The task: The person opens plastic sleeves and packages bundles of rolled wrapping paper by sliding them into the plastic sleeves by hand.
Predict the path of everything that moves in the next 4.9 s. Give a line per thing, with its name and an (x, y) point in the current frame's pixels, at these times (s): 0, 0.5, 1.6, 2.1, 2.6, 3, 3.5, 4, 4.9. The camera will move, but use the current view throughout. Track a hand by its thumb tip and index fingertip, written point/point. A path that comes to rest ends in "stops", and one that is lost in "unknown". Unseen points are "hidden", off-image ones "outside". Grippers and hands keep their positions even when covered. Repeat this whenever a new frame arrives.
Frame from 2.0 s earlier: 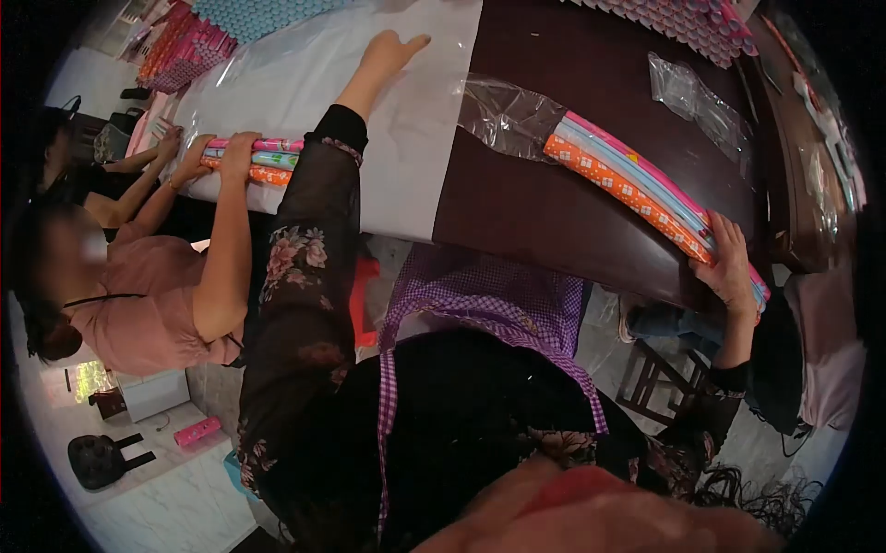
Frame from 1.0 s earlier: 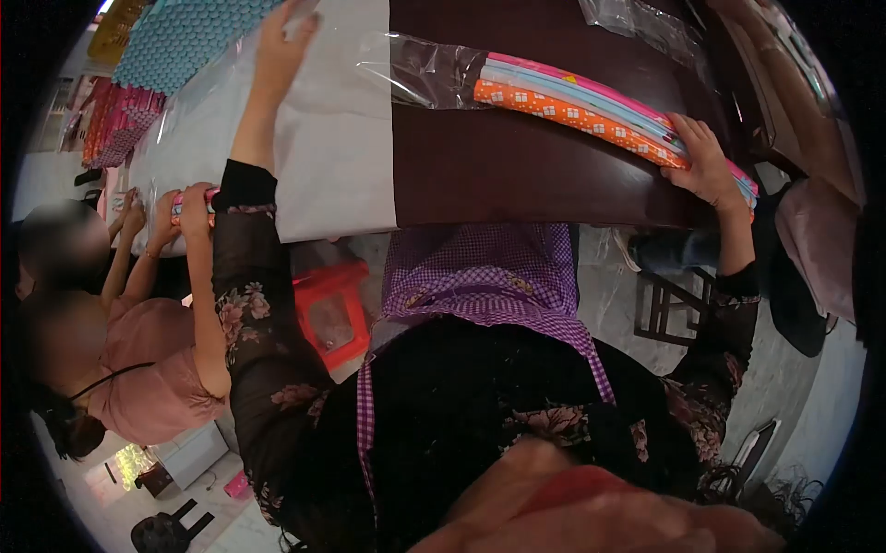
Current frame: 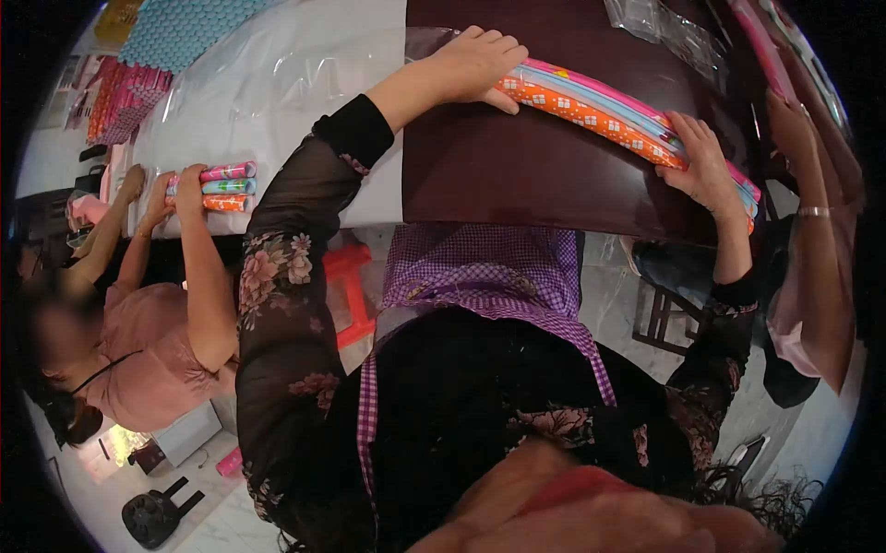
bundle of orange, blue and pink wrapping paper rolls: (609, 113) (622, 119) (614, 116) (611, 120) (613, 119) (612, 111) (592, 93) (595, 92) (605, 99)
clear plastic sleeve: (371, 64) (402, 62) (398, 67) (427, 70) (441, 65) (428, 51) (416, 44) (431, 39) (443, 29)
left hand: (506, 107)/(521, 55) (551, 125)/(559, 64) (528, 117)/(535, 64) (579, 139)/(585, 78) (582, 136)/(594, 75) (592, 142)/(608, 71) (620, 170)/(642, 75) (646, 192)/(677, 84) (591, 141)/(616, 59)
right hand: (667, 169)/(670, 111) (665, 167)/(668, 111) (662, 165)/(663, 109) (658, 164)/(661, 105) (703, 208)/(721, 142) (716, 220)/(746, 171) (725, 221)/(756, 165) (726, 225)/(758, 166) (715, 232)/(739, 178)

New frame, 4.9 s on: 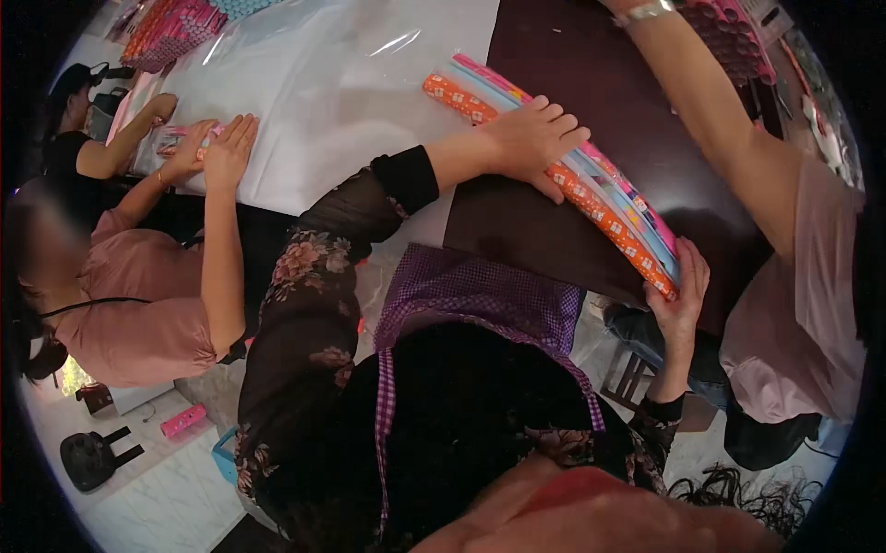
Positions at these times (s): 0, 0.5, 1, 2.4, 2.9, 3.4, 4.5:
bundle of orange, blue and pink wrapping paper rolls: (570, 163) (550, 132) (539, 123) (543, 117) (566, 136) (581, 148) (583, 154)
clear plastic sleeve: (464, 86) (464, 69) (471, 80) (517, 97) (546, 119) (567, 137) (573, 147)
left hand: (551, 194)/(584, 133) (583, 225)/(620, 148) (586, 239)/(638, 164) (605, 244)/(647, 169) (608, 233)/(644, 162) (616, 227)/(650, 156) (631, 248)/(678, 203)
right hand: (652, 284)/(679, 241) (648, 274)/(681, 233) (643, 268)/(672, 220) (642, 257)/(687, 216) (648, 276)/(704, 234) (687, 274)/(710, 261) (670, 267)/(673, 266)

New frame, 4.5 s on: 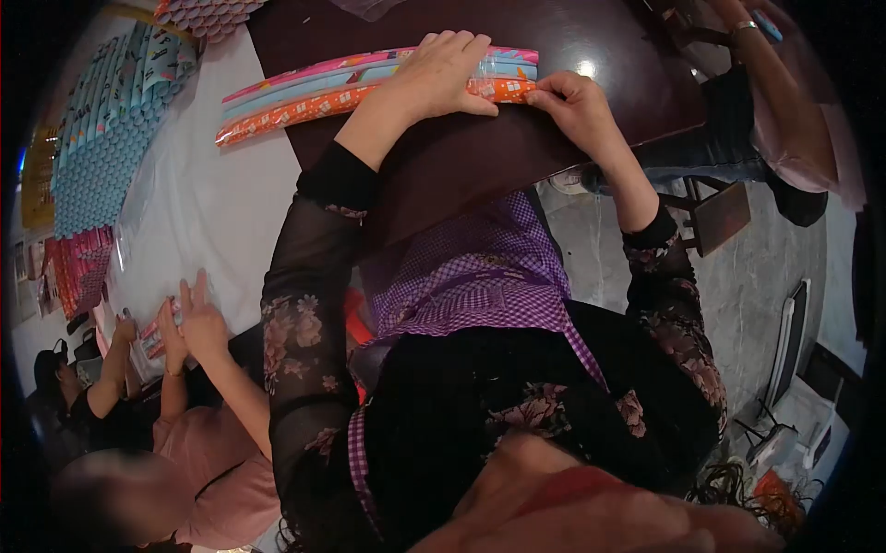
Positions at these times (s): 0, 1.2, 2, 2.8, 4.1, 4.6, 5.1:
bundle of orange, blue and pink wrapping paper rolls: (377, 83) (390, 100) (384, 96) (378, 91) hidden (387, 85) (373, 89)
clear plastic sleeve: (363, 86) (381, 103) (386, 97) (382, 93) (410, 85) (411, 86) (392, 87)
left hand: (486, 108)/(488, 40) (406, 134)/(395, 57) (405, 127)/(396, 57) (401, 118)/(385, 53) unknown
right hand: (531, 92)/(537, 90) (504, 79)/(495, 66) (506, 82)/(498, 92) (522, 72)/(519, 83) (572, 92)/(575, 103) (599, 96)/(597, 102) (630, 91)/(594, 72)

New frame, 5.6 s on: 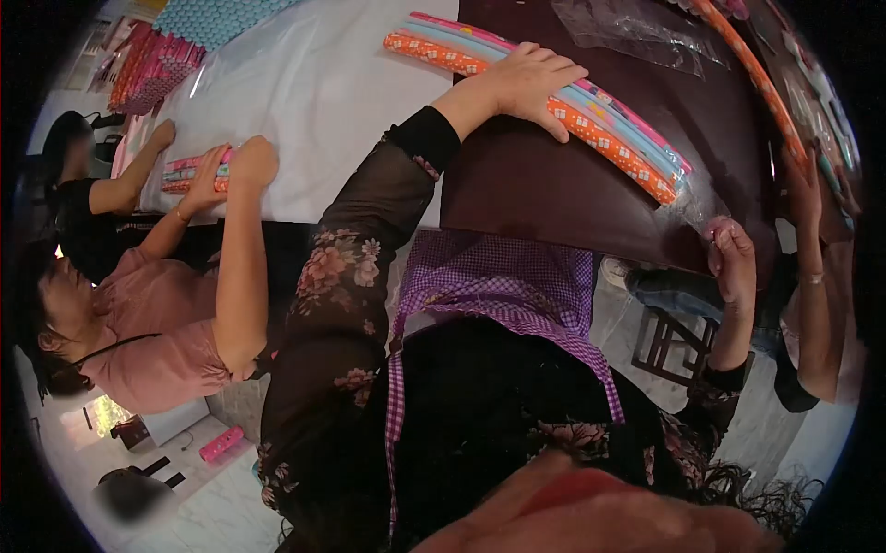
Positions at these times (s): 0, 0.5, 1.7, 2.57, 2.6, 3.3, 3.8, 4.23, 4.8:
clear plastic sleeve: (570, 102) (586, 111) (587, 112) (563, 97) (562, 93) (552, 93) stops
right hand: (719, 228)/(711, 233) (702, 244)/(693, 225) (708, 230)/(699, 222) (667, 203)/(663, 200) (668, 202)/(663, 201) (675, 193)/(680, 204) (675, 199)/(676, 209) (679, 199)/(685, 212) (683, 185)/(679, 189)

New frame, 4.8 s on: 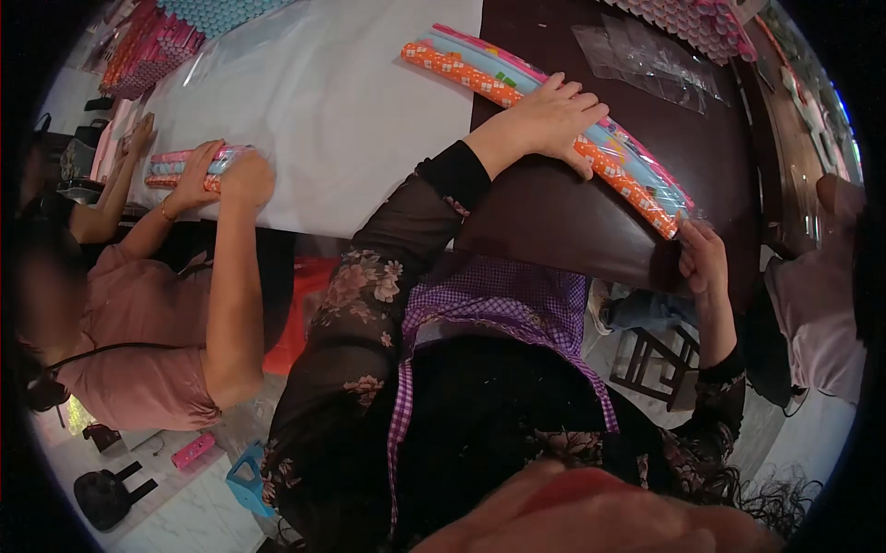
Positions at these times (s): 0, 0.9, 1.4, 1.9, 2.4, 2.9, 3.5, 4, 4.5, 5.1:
bundle of orange, blue and pink wrapping paper rolls: (561, 113) (561, 115) (565, 115) (576, 130) (580, 131) (576, 130) (558, 117) stops
clear plastic sleeve: (572, 122) (571, 124) (576, 125) (591, 142) (596, 143) (589, 141) (571, 127) stops
left hand: (584, 176)/(603, 109) (584, 179)/(602, 111) (596, 186)/(617, 120) stops
right hand: (685, 219)/(678, 222) (683, 219)/(683, 223) (687, 217)/(683, 223) (714, 245)/(703, 244) (694, 258)/(683, 234) (687, 232)/(680, 222) (685, 208)/(682, 218) stops

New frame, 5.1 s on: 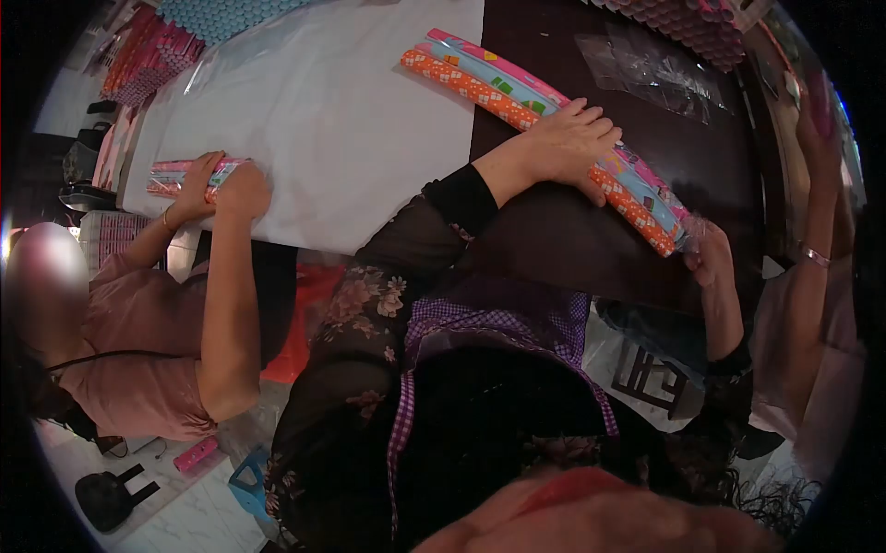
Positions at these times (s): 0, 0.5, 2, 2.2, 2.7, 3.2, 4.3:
right hand: (690, 217)/(686, 224) (685, 234)/(681, 240) (674, 251)/(668, 248) (673, 254)/(666, 250) (674, 245)/(670, 263) (663, 261)/(663, 255) (666, 244)/(667, 254)

